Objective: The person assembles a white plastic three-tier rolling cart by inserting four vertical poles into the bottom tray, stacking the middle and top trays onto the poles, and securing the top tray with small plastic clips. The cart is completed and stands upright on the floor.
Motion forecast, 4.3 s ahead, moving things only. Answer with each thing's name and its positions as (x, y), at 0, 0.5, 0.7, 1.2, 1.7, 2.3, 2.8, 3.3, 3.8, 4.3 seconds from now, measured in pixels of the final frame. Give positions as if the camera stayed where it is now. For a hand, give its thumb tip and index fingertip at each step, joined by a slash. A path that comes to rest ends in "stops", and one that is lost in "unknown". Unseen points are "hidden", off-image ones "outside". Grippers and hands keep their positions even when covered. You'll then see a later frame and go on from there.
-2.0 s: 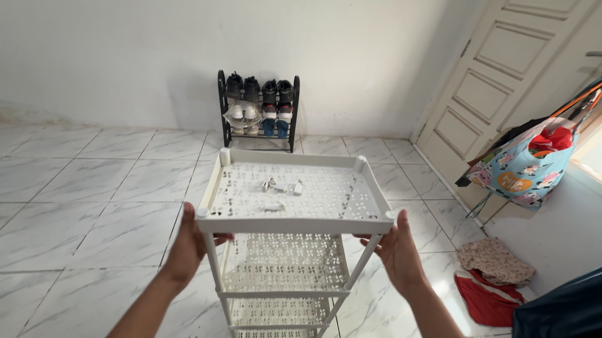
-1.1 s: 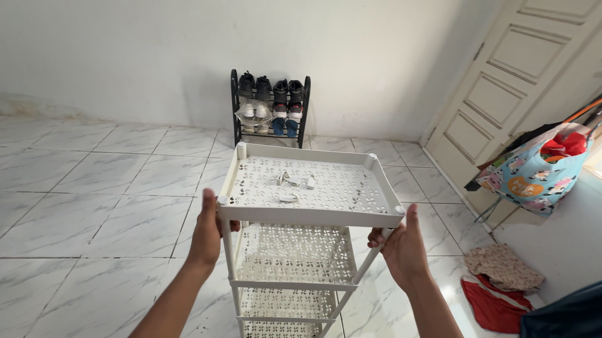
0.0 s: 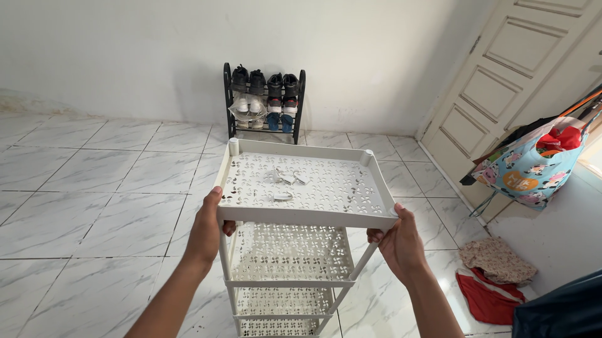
left hand: (217, 189)/(226, 217) (214, 190)/(224, 221) (213, 189)/(224, 226) (219, 189)/(226, 219) (222, 194)/(228, 216) (218, 183)/(241, 202) (236, 136)/(252, 151) (237, 137)/(248, 148) (202, 198)/(235, 218) (214, 196)/(221, 223)
right hand: (399, 202)/(373, 220) (399, 202)/(375, 219) (398, 202)/(374, 219) (398, 202)/(374, 220) (399, 204)/(377, 224) (408, 197)/(380, 201) (372, 151)/(356, 162) (369, 150)/(357, 162) (404, 207)/(370, 227) (401, 204)/(377, 220)

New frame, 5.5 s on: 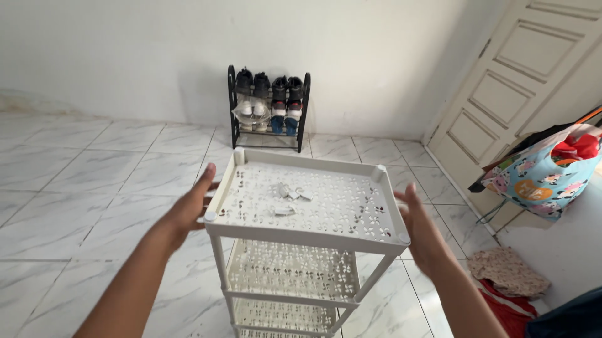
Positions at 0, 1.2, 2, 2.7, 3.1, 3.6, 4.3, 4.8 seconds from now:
white plastic rolling cart: (295, 261) (289, 273) (278, 264) (278, 264) (278, 263) (280, 264) (280, 266) (285, 266)
small white plastic hook clip: (284, 212) (282, 214) (224, 170) (225, 167) (228, 168) (231, 169) (228, 172) (227, 174)
left hand: (212, 170)/(220, 185) (211, 211)/(224, 234) (211, 177)/(222, 162) (219, 168)/(224, 161) (224, 169)/(228, 164) (226, 164)/(225, 170) (221, 163)/(225, 174) (223, 164)/(227, 176)
right hand: (415, 194)/(392, 199) (283, 218)/(279, 212) (232, 168)/(226, 172) (223, 204)/(233, 193) (200, 231)/(223, 199) (199, 235)/(225, 201) (202, 235)/(229, 167) (204, 236)/(233, 171)

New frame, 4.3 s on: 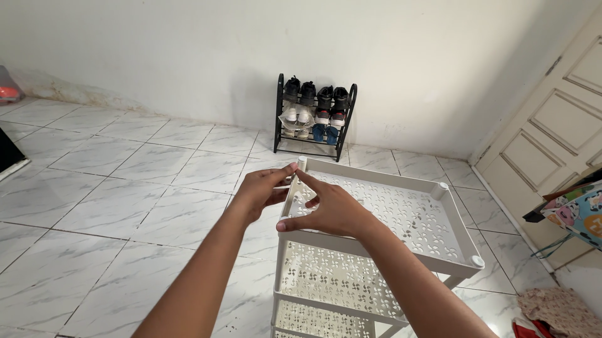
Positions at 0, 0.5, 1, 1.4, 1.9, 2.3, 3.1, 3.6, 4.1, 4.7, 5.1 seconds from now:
white plastic rolling cart: (350, 272) (353, 273) (349, 272) (350, 274) (363, 271) (363, 260) (378, 267) (379, 265) (377, 269) (382, 272) (383, 277)
small white plastic hook clip: hidden hidden hidden hidden hidden hidden hidden hidden hidden (390, 206) (416, 230)
left hand: (293, 166)/(290, 177) (292, 168)/(292, 180) (294, 174)/(291, 183) (298, 178)/(299, 188) (303, 188)/(308, 201) (352, 220)/(344, 225) (393, 251)/(381, 234) (391, 249)/(377, 235) (398, 249)/(377, 235) (400, 232)/(380, 228) (395, 217)/(381, 227)
right hand: (281, 233)/(299, 171) (282, 234)/(301, 175) (279, 232)/(299, 200) (290, 239)/(295, 219) (334, 255)/(333, 250) (419, 260)/(407, 240) (430, 264)/(425, 246) (428, 263)/(426, 247) (408, 207)/(410, 203) (391, 206)/(389, 201) (418, 232)/(415, 222)

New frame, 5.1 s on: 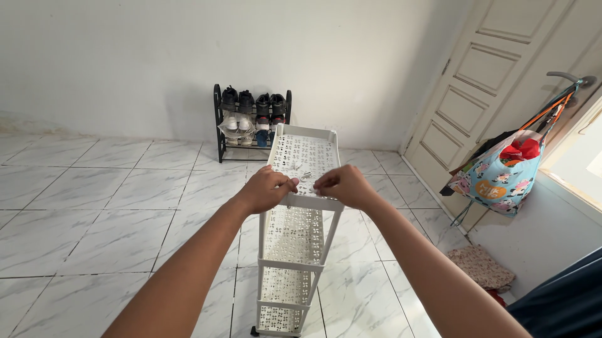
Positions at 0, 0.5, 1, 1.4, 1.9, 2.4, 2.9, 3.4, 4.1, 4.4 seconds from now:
small white plastic hook clip: (319, 191) (318, 197) (325, 198) (322, 201) (323, 198) (321, 201) (322, 204) (323, 208) stops
small white plastic hook clip: (307, 175) (307, 175) (307, 175) (307, 175) (307, 175) (307, 175) (307, 175) (307, 182) (294, 237) (278, 264)
left hand: (298, 181)/(294, 193) (298, 183)/(293, 196) (301, 201)/(294, 198) (299, 200)/(292, 200) (297, 194)/(298, 195) (300, 200)/(295, 199) (300, 204)/(295, 200) (294, 182)/(300, 196) (245, 226)/(251, 222) (259, 267)/(264, 250)
right hand: (320, 192)/(319, 186) (321, 199)/(318, 189) (330, 198)/(323, 192) (331, 202)/(322, 197) (324, 197)/(321, 191) (321, 200)/(320, 196) (318, 203)/(321, 201) (310, 183)/(302, 166) (301, 239)/(298, 233) (281, 268)/(281, 260)

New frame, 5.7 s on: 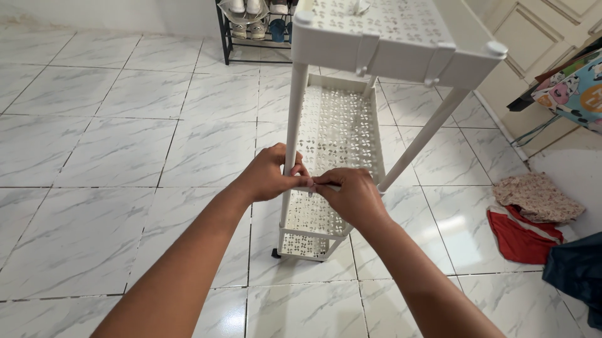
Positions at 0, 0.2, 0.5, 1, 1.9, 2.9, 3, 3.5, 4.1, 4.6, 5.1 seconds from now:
white plastic rolling cart: (343, 127) (344, 117) (358, 97) (366, 93) (346, 116) (348, 113) (354, 107) (331, 116) (332, 105) (329, 108) (323, 122)
small white plastic hook clip: (311, 187) (312, 182) (319, 169) (319, 169) hidden hidden hidden hidden hidden hidden hidden
small white plastic hook clip: (358, 8) (358, 8) (358, 8) (362, 6) (356, 186) (361, 190) hidden hidden hidden hidden hidden
left hand: (308, 185)/(285, 178) (305, 179)/(296, 166) (254, 24)/outside (328, 17)/(340, 7) (301, 189)/(309, 191) (316, 183)/(326, 173) (350, 175)/(351, 159) (429, 105)/(414, 109) (206, 38)/(218, 42) outside outside
right hand: (317, 190)/(319, 185) (311, 181)/(315, 171) (437, 9)/(421, 22) (371, 12)/(358, 5) (358, 188)/(353, 180) (363, 196)/(359, 184) (409, 178)/(402, 170) (379, 197)/(364, 202) (531, 86)/(535, 65) outside outside

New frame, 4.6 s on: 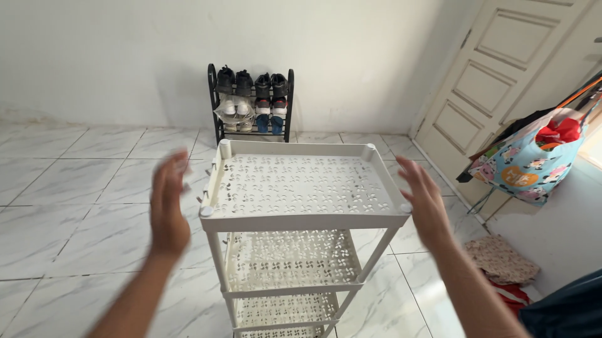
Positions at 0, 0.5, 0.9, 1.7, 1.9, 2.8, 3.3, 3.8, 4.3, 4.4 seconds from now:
white plastic rolling cart: (293, 249) (295, 240) (295, 258) (299, 258) (297, 255) (303, 290) stops
left hand: (180, 177)/(191, 154) (256, 142)/(231, 125) (220, 181)/(210, 161) (217, 147)/(221, 146) (213, 151)/(216, 145) (212, 316)/(197, 261) outside outside outside outside
right hand: (413, 170)/(397, 160) (356, 147)/(375, 132) (401, 183)/(390, 170) (410, 180)/(398, 160) (415, 175)/(402, 155) (463, 289)/(447, 243) outside outside outside outside

